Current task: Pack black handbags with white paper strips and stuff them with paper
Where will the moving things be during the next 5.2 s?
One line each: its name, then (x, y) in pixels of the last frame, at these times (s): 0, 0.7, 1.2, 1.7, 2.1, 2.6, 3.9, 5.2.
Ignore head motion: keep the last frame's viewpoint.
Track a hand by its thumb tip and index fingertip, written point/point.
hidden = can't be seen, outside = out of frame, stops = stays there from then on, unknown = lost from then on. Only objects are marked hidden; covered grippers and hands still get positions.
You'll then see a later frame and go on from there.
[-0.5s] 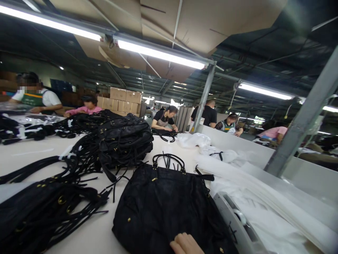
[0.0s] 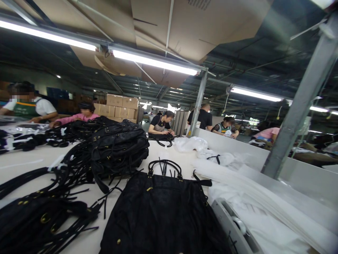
black handbag with gold fittings: (161, 215) (160, 202) (164, 192) (166, 195) (167, 194) (161, 194) (168, 188) (173, 197)
white paper strip: hidden hidden hidden hidden hidden hidden (217, 167) (170, 156)

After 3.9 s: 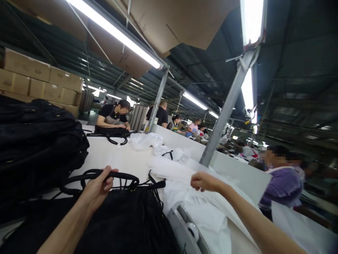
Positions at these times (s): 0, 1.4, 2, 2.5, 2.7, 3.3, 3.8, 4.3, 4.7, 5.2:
black handbag with gold fittings: (108, 226) (116, 239) (100, 229) (91, 225) (94, 224) (95, 221) (98, 219) (92, 222) (96, 220) (96, 221)
white paper strip: (174, 170) (118, 166) (102, 169) (100, 165) (106, 166) (105, 166) (107, 166) (106, 163) (110, 162) (109, 161)
small piece of tape: hidden outside (161, 222) (121, 197) (120, 186) (114, 174) (121, 179) (115, 172) stops
left hand: (111, 169)/(110, 171) (117, 172)/(119, 171) (119, 171)/(114, 173) (114, 170)/(113, 172) (116, 173)/(114, 174) (119, 173)/(117, 175) (117, 189)/(113, 200) (112, 170)/(115, 175) (113, 171)/(116, 174) (113, 173)/(115, 175)
right hand: (193, 185)/(191, 190) outside unknown

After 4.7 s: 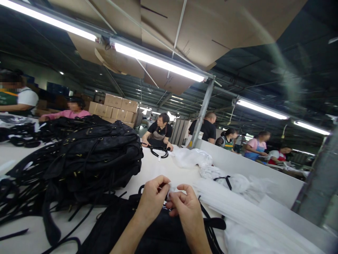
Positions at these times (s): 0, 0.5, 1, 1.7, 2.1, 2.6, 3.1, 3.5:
black handbag with gold fittings: (156, 234) (156, 236) (156, 239) (156, 240) (156, 241) (161, 243) stops
white paper strip: (165, 174) (164, 174) (165, 175) (165, 176) (166, 176) (170, 180) stops
small piece of tape: (172, 188) (173, 189) (175, 194) (173, 195) (178, 197) (185, 200) (187, 195) (189, 195)
left hand: (169, 186)/(171, 190) (168, 187)/(171, 190) (170, 190)/(173, 196) (170, 188)/(173, 197) (177, 193)/(181, 204) (180, 197)/(184, 208) (179, 197)/(186, 199) (182, 199)/(185, 209)
right hand: (169, 190)/(176, 188) (171, 189)/(175, 188) (173, 189)/(174, 195) (175, 188)/(173, 191) (184, 189)/(181, 194) (185, 189)/(183, 197) (193, 187)/(191, 194) (196, 188)/(194, 195)

